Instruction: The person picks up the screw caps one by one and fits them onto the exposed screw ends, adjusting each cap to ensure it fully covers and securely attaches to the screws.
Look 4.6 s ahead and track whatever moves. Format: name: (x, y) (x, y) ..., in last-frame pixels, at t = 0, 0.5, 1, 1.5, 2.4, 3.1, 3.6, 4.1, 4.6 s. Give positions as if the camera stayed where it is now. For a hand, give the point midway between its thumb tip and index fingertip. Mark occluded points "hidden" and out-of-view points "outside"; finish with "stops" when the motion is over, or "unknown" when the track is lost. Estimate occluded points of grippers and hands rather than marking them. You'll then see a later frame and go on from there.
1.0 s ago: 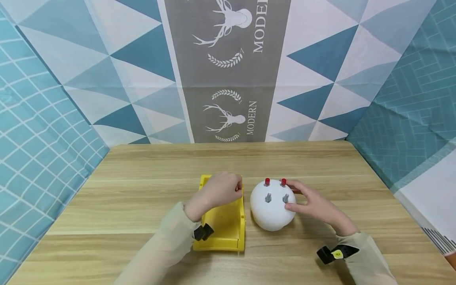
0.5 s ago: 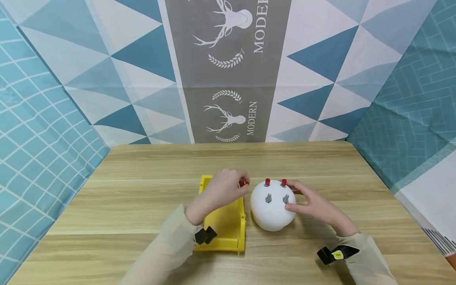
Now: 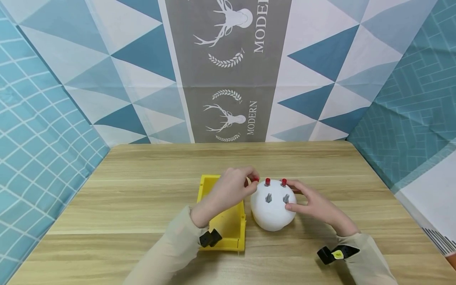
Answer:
red screw cap: (255, 180) (266, 183) (274, 187) (282, 191) (285, 192) (288, 192) stops
left hand: (254, 183) (264, 187) (273, 190) (279, 194) (282, 193) (287, 194) stops

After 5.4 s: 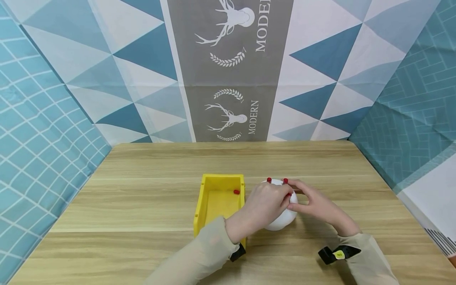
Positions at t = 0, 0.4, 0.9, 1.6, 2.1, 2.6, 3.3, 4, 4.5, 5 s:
left hand: (287, 196) (287, 200) (286, 198) (268, 180) (241, 175) (226, 186) (230, 192) (230, 198) stops

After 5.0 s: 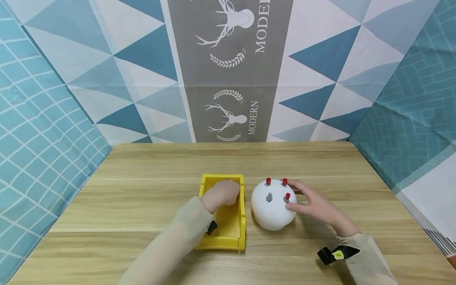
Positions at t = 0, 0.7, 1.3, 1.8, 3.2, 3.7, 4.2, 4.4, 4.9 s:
red screw cap: hidden hidden hidden hidden (245, 186) (258, 189) (266, 191) (267, 191) (270, 191)
left hand: (229, 198) (232, 198) (231, 199) (230, 199) (243, 190) (257, 192) (266, 197) (267, 196) (271, 195)

